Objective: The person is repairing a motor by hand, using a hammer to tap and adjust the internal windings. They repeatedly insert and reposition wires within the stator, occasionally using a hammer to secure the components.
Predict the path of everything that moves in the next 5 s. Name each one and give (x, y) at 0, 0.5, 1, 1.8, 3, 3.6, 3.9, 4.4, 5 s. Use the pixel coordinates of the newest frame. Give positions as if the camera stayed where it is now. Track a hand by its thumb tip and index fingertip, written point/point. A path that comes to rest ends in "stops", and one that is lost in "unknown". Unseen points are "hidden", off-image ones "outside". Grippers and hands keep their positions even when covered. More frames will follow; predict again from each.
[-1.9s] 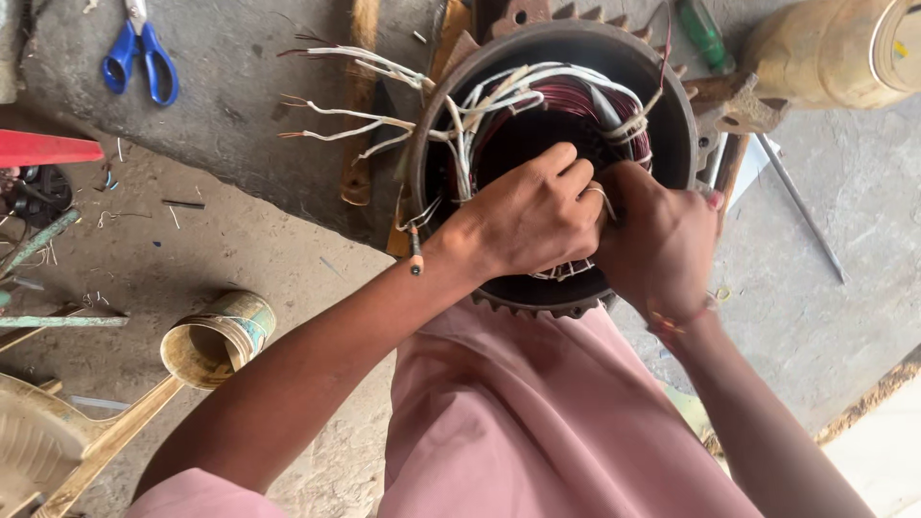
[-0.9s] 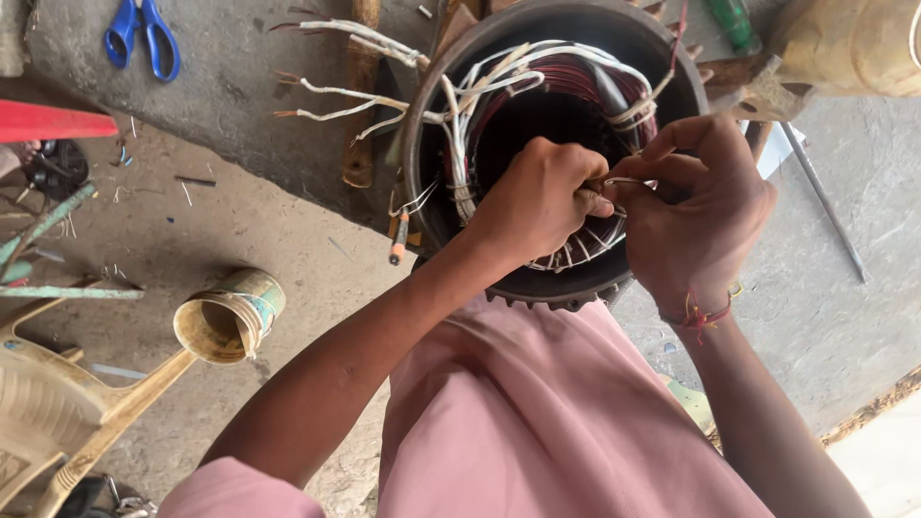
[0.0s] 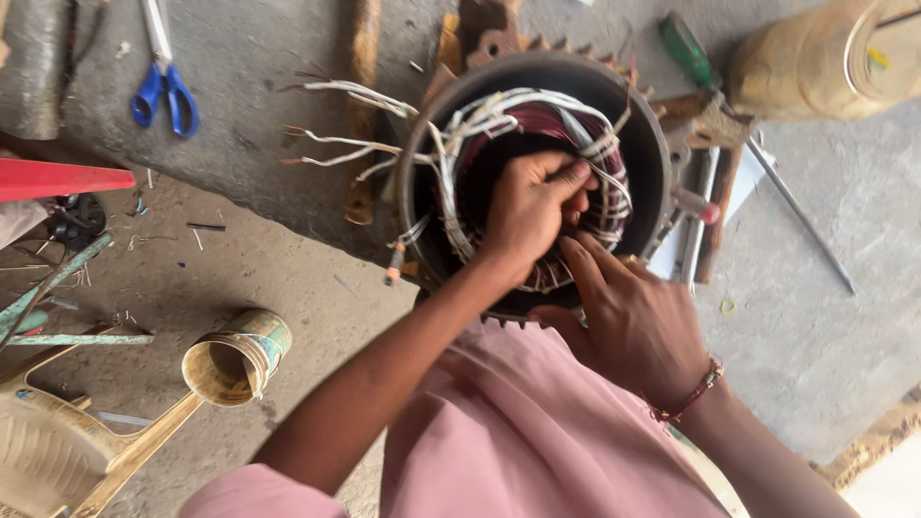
white binding cord: (610, 180) (622, 192) (625, 205) (623, 211) (646, 267) (657, 277) (657, 263) (665, 287) (651, 259)
left hand: (587, 164)/(596, 187) (607, 183)/(612, 198) (612, 204)/(609, 224) (613, 215)/(592, 240) (625, 265)/(638, 265) (640, 272)/(642, 281) (629, 276)/(636, 286) (646, 277)/(639, 276) (657, 260)/(646, 254)
right hand: (537, 317)/(567, 242) (498, 317)/(534, 256) (508, 351)/(537, 288) (538, 371)/(534, 306) (643, 276)/(651, 236) (668, 288)/(665, 273) (645, 306)/(660, 285) (632, 294)/(643, 264) (654, 267)/(665, 270)

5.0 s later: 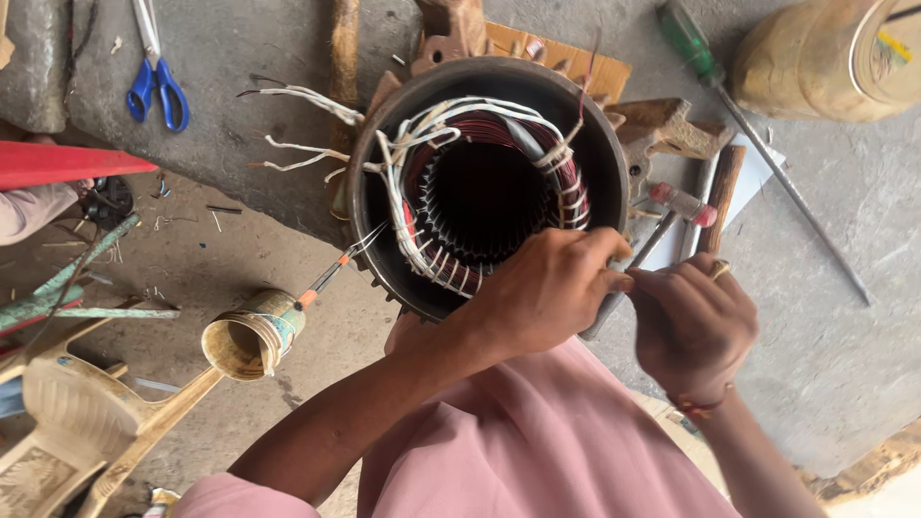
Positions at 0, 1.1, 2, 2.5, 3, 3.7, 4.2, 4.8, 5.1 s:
green-handled hammer: (603, 321) (603, 321) (603, 321) (603, 321) (613, 310) (789, 296) (912, 305) (723, 228) (724, 106)
white binding cord: (623, 269) (617, 286) (626, 286) (612, 263) (617, 261) (613, 294) (614, 276) (620, 271) (623, 268)
left hand: (627, 271)/(618, 264) (569, 294)/(588, 285) (593, 310)/(592, 280) (566, 274)/(578, 258) (590, 273)/(581, 251) (597, 296)/(588, 280) (606, 288)/(589, 277) (600, 288)/(586, 272) (612, 284)/(600, 269)
right hand: (628, 277)/(637, 282) (650, 291)/(646, 295) (622, 255)/(622, 250) (626, 251)/(632, 238) (620, 263)/(610, 260) (754, 312)/(767, 282) (799, 298)/(803, 260) (772, 258)/(785, 205) (780, 207)/(797, 155)

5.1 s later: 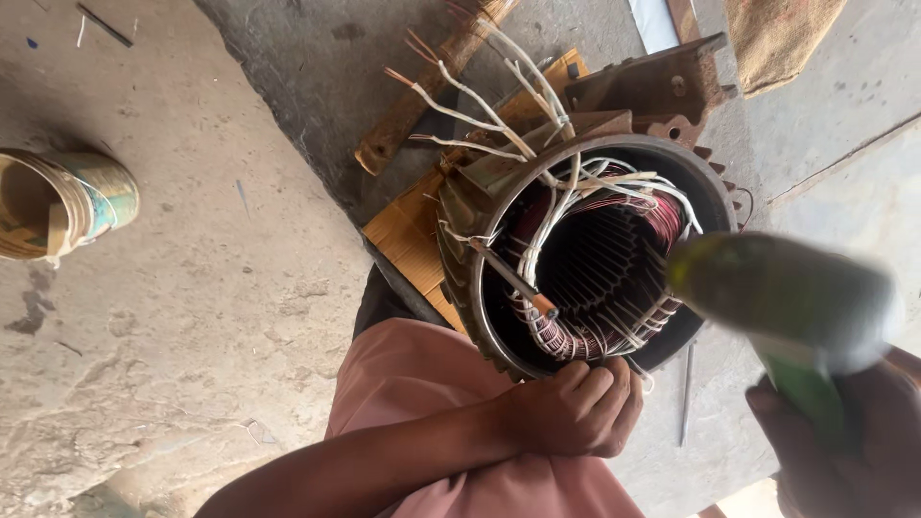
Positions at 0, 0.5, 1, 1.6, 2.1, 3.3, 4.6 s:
green-handled hammer: (784, 309) (624, 285) (653, 256) (683, 267) (724, 258) (837, 463) (685, 394)
right hand: (759, 388)/(782, 359) (675, 339)/(668, 285) (679, 340)/(686, 295) (694, 352)/(693, 303) (724, 360)/(741, 307) (718, 385)/(735, 344) (695, 442)/(729, 427)

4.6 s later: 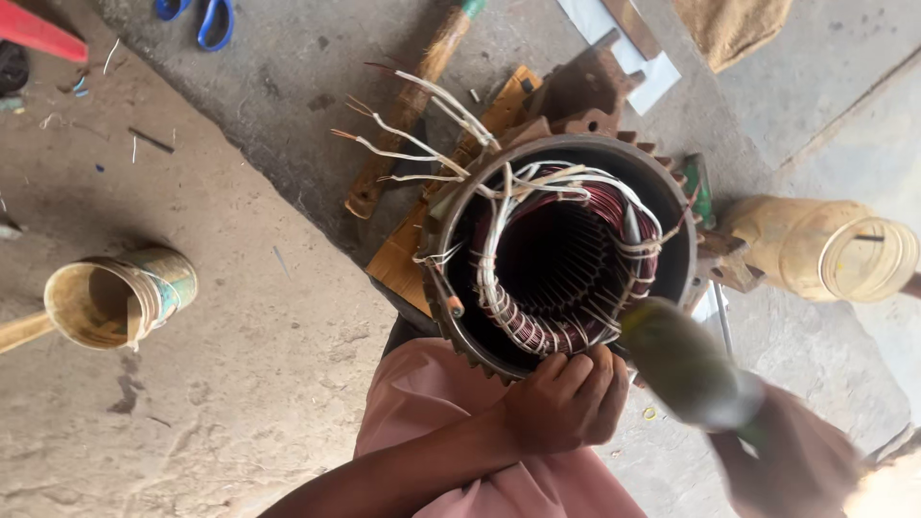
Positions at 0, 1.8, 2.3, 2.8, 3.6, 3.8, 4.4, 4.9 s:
right hand: (724, 420)/(752, 398) (540, 212)/(532, 169) (521, 147)/(501, 102) (593, 291)/(561, 251) (653, 413)/(628, 380) (649, 407)/(625, 378) (655, 408)/(622, 379) (653, 411)/(629, 384)

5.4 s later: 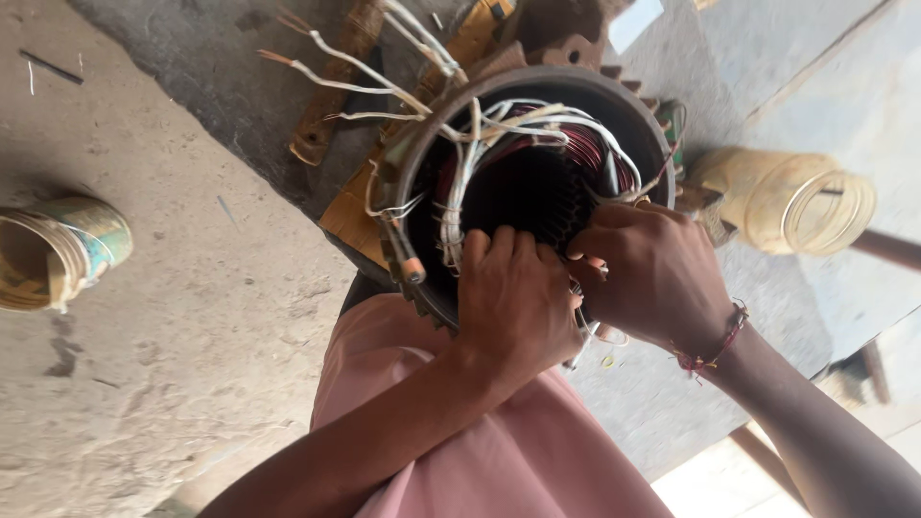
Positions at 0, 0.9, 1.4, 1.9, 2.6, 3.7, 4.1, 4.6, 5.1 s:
white binding cord: (597, 276) (610, 295) (615, 304) (593, 259) (580, 287) (593, 292) (601, 304) (587, 313) (564, 302)
left hand: (570, 309)/(541, 286) (558, 304)/(531, 214) (577, 308)/(536, 220) (577, 295)/(532, 210) (570, 294)/(533, 208) (572, 302)/(551, 223) (576, 303)/(554, 249) (566, 310)/(550, 272) (566, 316)/(549, 279)
right hand: (580, 260)/(576, 264) (581, 291)/(596, 284) (620, 321)/(626, 297) (589, 266)/(580, 231) (590, 304)/(591, 305) (590, 279)/(604, 296) (613, 292)/(608, 304) (585, 250)/(590, 280) (571, 241)/(575, 264)

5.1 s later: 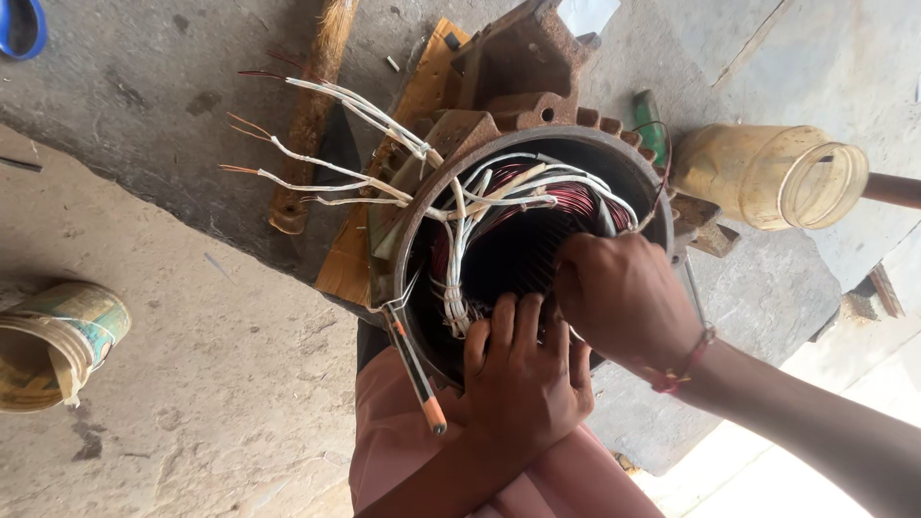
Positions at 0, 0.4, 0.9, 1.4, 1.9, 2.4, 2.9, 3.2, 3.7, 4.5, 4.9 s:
white binding cord: (573, 331) (579, 329) (587, 327) (621, 349) (577, 332) (567, 332) (569, 339) (566, 330) (559, 324) (566, 322) (541, 306)
left hand: (577, 345)/(553, 311) (578, 349)/(549, 318) (584, 338)/(557, 300) (579, 341)/(551, 304) (575, 343)/(563, 296) (574, 339)/(558, 294) (571, 333)/(552, 300) (562, 331)/(550, 294) (574, 330)/(544, 294) (555, 312)/(558, 298) (532, 284)/(536, 273)
right hand: (568, 269)/(576, 290) (559, 282)/(580, 295) (611, 323)/(596, 327) (602, 328)/(593, 335) (599, 339)/(584, 337) (583, 293)/(567, 275) (564, 283)/(561, 286) (558, 290)/(563, 284) (545, 277)/(558, 276) (541, 281)/(542, 279) (548, 270)/(543, 270)

